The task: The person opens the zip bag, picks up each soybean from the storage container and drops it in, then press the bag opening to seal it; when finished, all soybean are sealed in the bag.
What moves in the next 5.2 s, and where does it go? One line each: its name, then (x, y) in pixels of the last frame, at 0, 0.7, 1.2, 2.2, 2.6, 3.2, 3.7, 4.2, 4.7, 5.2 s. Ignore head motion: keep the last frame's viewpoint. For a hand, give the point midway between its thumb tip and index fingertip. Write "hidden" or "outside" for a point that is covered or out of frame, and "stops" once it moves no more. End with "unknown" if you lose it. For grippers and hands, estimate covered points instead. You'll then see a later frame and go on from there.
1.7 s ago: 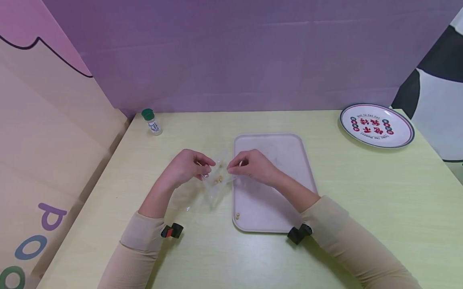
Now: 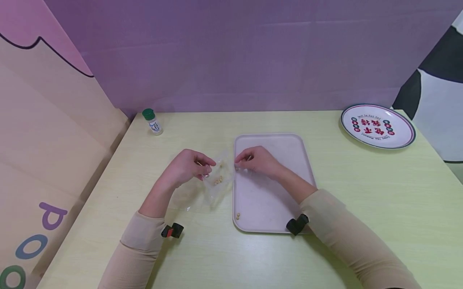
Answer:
small yellow soybean: (236, 170) (236, 171) (236, 171) (236, 168) (235, 164) (230, 167) (230, 178) hidden hidden hidden
right hand: (245, 163) (245, 168) (246, 169) (246, 166) (245, 164) (241, 167) (239, 172) (241, 176) (244, 189) (244, 198)

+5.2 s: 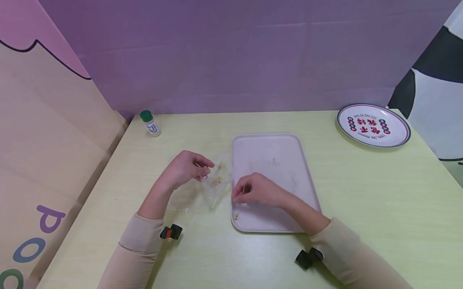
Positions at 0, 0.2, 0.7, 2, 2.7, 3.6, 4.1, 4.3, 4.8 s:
small yellow soybean: (237, 214) (237, 214) (237, 214) (235, 214) (235, 211) (236, 184) (231, 176) stops
right hand: (242, 198) (243, 201) (244, 208) (244, 211) (244, 207) (245, 182) (241, 176) stops

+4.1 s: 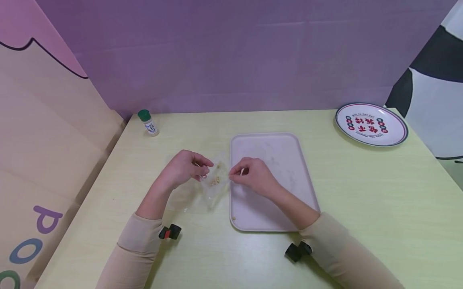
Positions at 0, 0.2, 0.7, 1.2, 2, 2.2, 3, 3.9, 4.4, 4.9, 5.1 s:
small yellow soybean: (234, 218) (234, 218) (234, 218) (234, 218) (234, 218) (234, 218) (234, 219) (231, 197) (230, 179) stops
right hand: (239, 175) (238, 176) (238, 177) (239, 190) (243, 212) (244, 214) (244, 215) (242, 196) (240, 179) (239, 174) (238, 176)

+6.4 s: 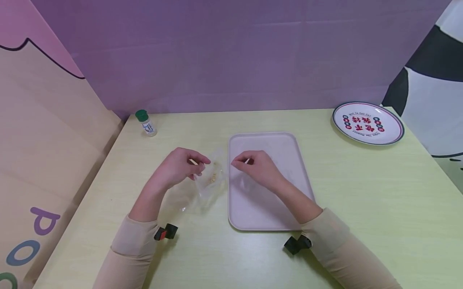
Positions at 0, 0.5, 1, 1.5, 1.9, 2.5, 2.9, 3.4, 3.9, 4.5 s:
clear plastic zip bag: (200, 184) (202, 181) (206, 180) (206, 180) (208, 180) (215, 184) (214, 185) (213, 189) stops
left hand: (216, 165) (218, 164) (219, 167) (225, 156) (232, 159) (225, 160) (227, 160) (231, 165) stops
right hand: (241, 163) (243, 157) (241, 158) (246, 152) (242, 155) (237, 161) (240, 159) (241, 161) (238, 163) (238, 164)

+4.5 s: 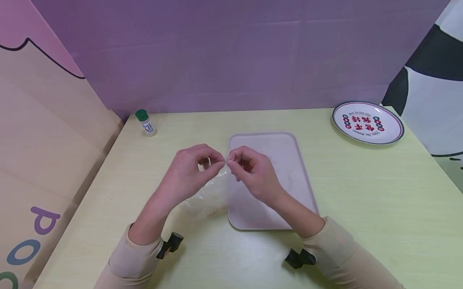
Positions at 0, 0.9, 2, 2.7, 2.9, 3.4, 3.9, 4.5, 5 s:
clear plastic zip bag: (216, 189) (218, 187) (221, 184) stops

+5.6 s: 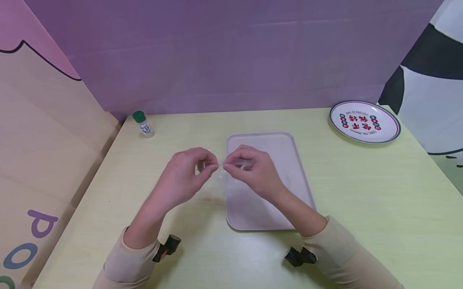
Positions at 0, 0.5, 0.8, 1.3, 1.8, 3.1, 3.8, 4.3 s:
left hand: (225, 167) (226, 166) (225, 165) (229, 165) (229, 166) (223, 163) (217, 159) (215, 157)
right hand: (234, 166) (235, 165) (235, 165) (236, 165) (235, 166) (238, 165) (241, 161) (243, 159)

